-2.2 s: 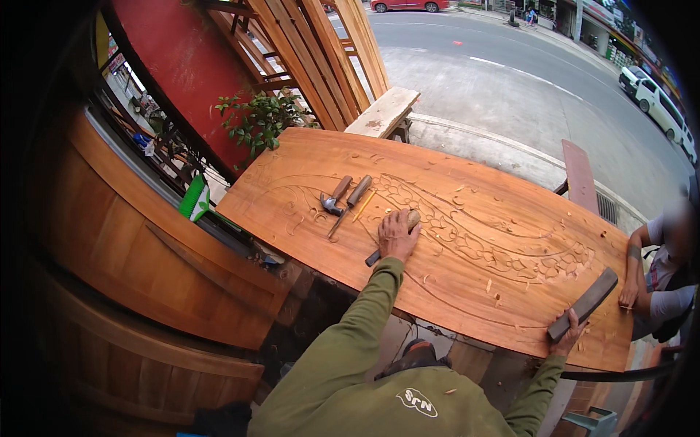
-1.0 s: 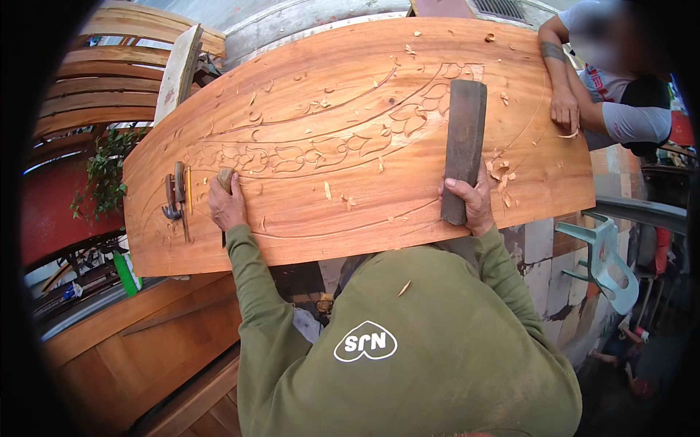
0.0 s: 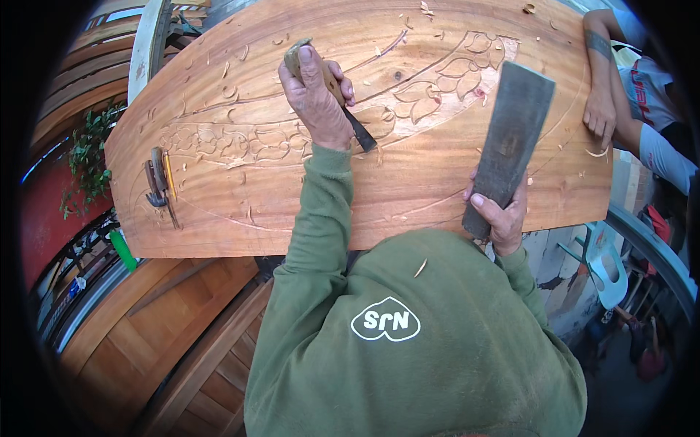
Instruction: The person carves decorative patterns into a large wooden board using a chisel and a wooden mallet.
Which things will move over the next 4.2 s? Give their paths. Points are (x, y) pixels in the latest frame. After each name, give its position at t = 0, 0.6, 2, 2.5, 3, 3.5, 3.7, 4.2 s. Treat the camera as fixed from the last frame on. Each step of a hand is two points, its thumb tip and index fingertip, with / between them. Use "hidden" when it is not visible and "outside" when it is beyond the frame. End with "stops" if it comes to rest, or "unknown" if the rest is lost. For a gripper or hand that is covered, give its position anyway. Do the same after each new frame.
wood-handled chisel: (331, 96) (378, 72) (379, 79) (367, 86) (391, 67) (400, 71) stops
dark wooden block mallet: (509, 147) (530, 110) hidden (374, 1) outside outside hidden hidden
left hand: (306, 49)/(315, 49) (368, 14)/(381, 20) (387, 32)/(379, 37) (363, 34)/(372, 37) (393, 19)/(385, 25) (415, 24)/(405, 30) (417, 24)/(406, 28) (409, 18)/(402, 25)
right hand: (474, 196)/(493, 156) (491, 166)/(520, 127) (432, 9)/outside (447, 30)/outside outside (462, 21)/outside (465, 8)/outside outside

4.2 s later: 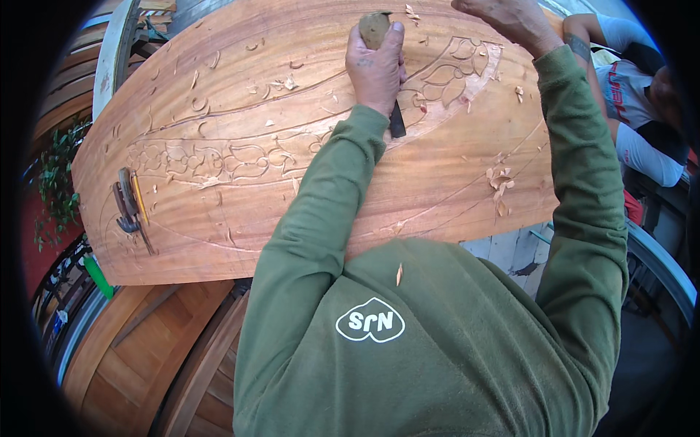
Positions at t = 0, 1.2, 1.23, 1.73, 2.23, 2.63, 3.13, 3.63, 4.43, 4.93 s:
wood-handled chisel: (387, 75) (373, 76) (372, 76) (375, 82) (377, 89) (337, 97) (352, 88) (355, 91) (356, 86) (362, 89)
dark wooden block mallet: hidden hidden hidden outside (372, 12) (407, 9) outside (351, 12) outside outside
left hand: (397, 24)/(387, 31) (386, 28)/(374, 33) (387, 28)/(375, 34) (390, 36)/(381, 41) (394, 44)/(380, 44) (341, 44)/(339, 44) (362, 38)/(350, 43) (366, 43)/(356, 47) (361, 34)/(352, 39) (377, 46)/(361, 46)
right hand: (461, 4)/outside (438, 2)/outside (437, 6)/outside (447, 22)/outside (450, 42)/outside (456, 63)/outside outside (439, 40)/outside outside (435, 10)/outside

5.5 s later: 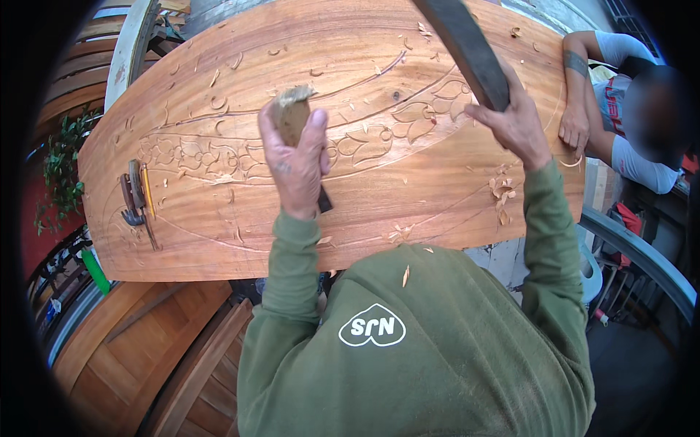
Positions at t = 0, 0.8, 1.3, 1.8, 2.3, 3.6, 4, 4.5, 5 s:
wood-handled chisel: (307, 151) (242, 186) (244, 178) (240, 172) (249, 170) (255, 169) (255, 169) (254, 170) (247, 172)
dark wooden block mallet: (465, 44) (534, 151) (512, 132) (500, 128) (509, 128) stops
left hand: (317, 108)/(303, 95) (264, 155)/(235, 141) (267, 147)/(237, 134) (263, 141)/(236, 128) (271, 144)/(246, 131) (283, 144)/(255, 126) (282, 145)/(255, 126) (280, 144)/(253, 126) (267, 143)/(241, 127)
right hand: (469, 105)/(484, 52) (484, 182)/(508, 170) (475, 175)/(507, 155) (474, 172)/(505, 152) (479, 169)/(510, 151) stops

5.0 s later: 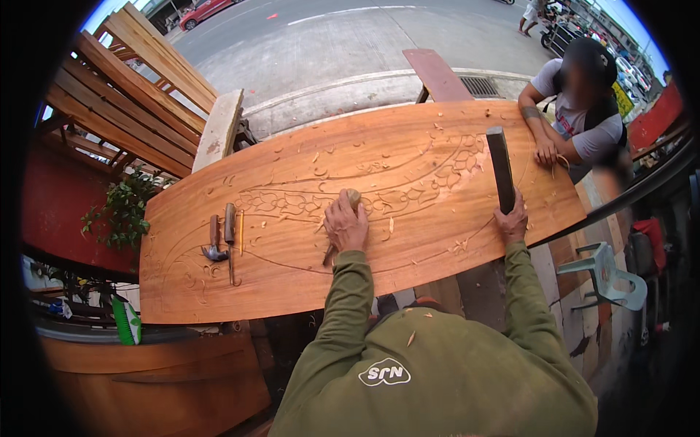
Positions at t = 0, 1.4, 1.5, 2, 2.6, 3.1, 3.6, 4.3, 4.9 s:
wood-handled chisel: (342, 226) (335, 230) (336, 231) (338, 231) (335, 232) (351, 205) (380, 197) (383, 177) (378, 183)
dark wooden block mallet: (502, 169) (507, 176) (509, 176) (512, 175) (521, 194) (522, 197) (513, 203) (502, 155) (459, 110)
left hand: (359, 205)/(343, 190) (353, 210)/(334, 195) (353, 210)/(334, 195) (354, 210)/(335, 194) (351, 213)/(333, 207) (354, 190)/(339, 192) (368, 188)/(354, 180) (362, 148)/(366, 151) (360, 154)/(357, 164)
right hand: (499, 206)/(514, 185) (495, 213)/(503, 200) (496, 213)/(503, 201) (498, 211)/(505, 203) (492, 226)/(497, 217) (493, 227)/(497, 213) (484, 231)/(490, 211) (483, 192)/(488, 170) (447, 147)/(448, 122)

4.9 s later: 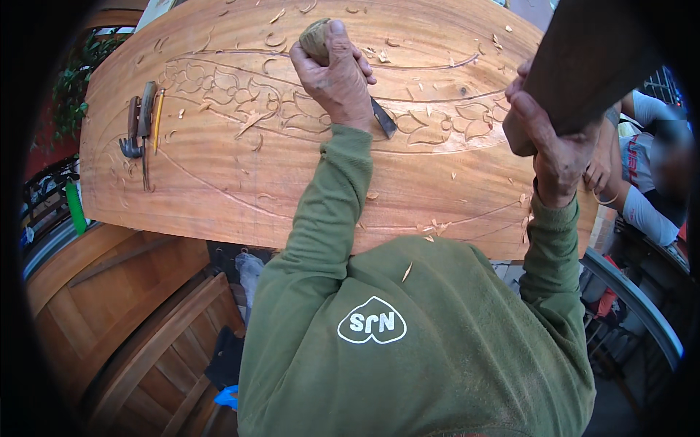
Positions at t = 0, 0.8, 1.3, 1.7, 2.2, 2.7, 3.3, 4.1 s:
wood-handled chisel: (351, 81) (352, 84) (341, 102) (347, 102) (349, 109) (337, 112) (342, 115) (353, 112)
dark wooden block mallet: (580, 63) outside (281, 42) (219, 14) (276, 69) (191, 29) (261, 61) (281, 85)
left hand: (332, 24)/(327, 37) (349, 32)/(336, 42) (323, 54)/(308, 64) (331, 59)/(313, 66) (328, 67)/(309, 72) (310, 72)/(299, 84) (319, 77)/(298, 87) (335, 69)/(313, 70)
right hand: (512, 98)/(542, 59) outside outside/(277, 9) outside (352, 18)/(276, 30) outside (339, 15)/(267, 16) (343, 22)/(266, 42)

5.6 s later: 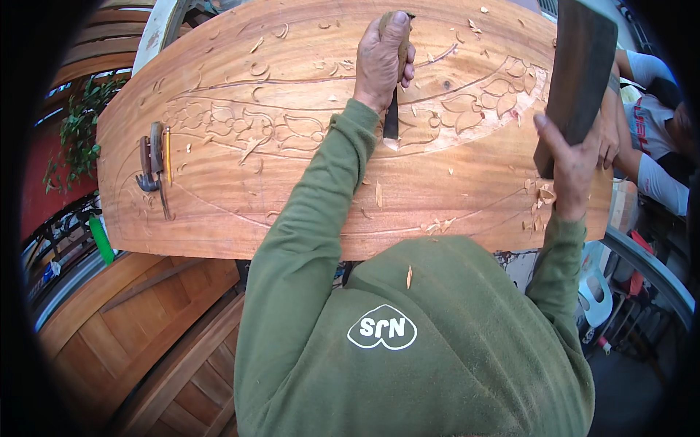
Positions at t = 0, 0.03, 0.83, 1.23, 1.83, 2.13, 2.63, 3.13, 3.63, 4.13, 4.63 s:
wood-handled chisel: (393, 76) (392, 77) (409, 83) (399, 88) (376, 85) (375, 83) (382, 85) (381, 88) (367, 82) (377, 84) (386, 84)
dark wooden block mallet: (575, 82) (574, 72) (514, 22) (420, 16) (513, 29) (522, 31) (488, 33) (423, 10) (473, 14) (397, 9) (493, 22)
left hand: (401, 16)/(409, 28) (402, 18)/(409, 28) (445, 43)/(433, 45) (433, 47)/(419, 47) (393, 32)/(387, 34) (398, 34)/(386, 37) (407, 40)/(397, 46) (406, 42)/(395, 49) (367, 24)/(364, 37) (389, 35)/(382, 43) (402, 34)/(393, 43)
right hand: (537, 115)/(559, 93) (538, 102)/(559, 81) (492, 47)/(485, 2) (468, 59)/(446, 10) (492, 47)/(509, 3) (496, 36)/outside (464, 15)/outside (461, 43)/outside (459, 35)/outside (465, 38)/outside (457, 7)/outside

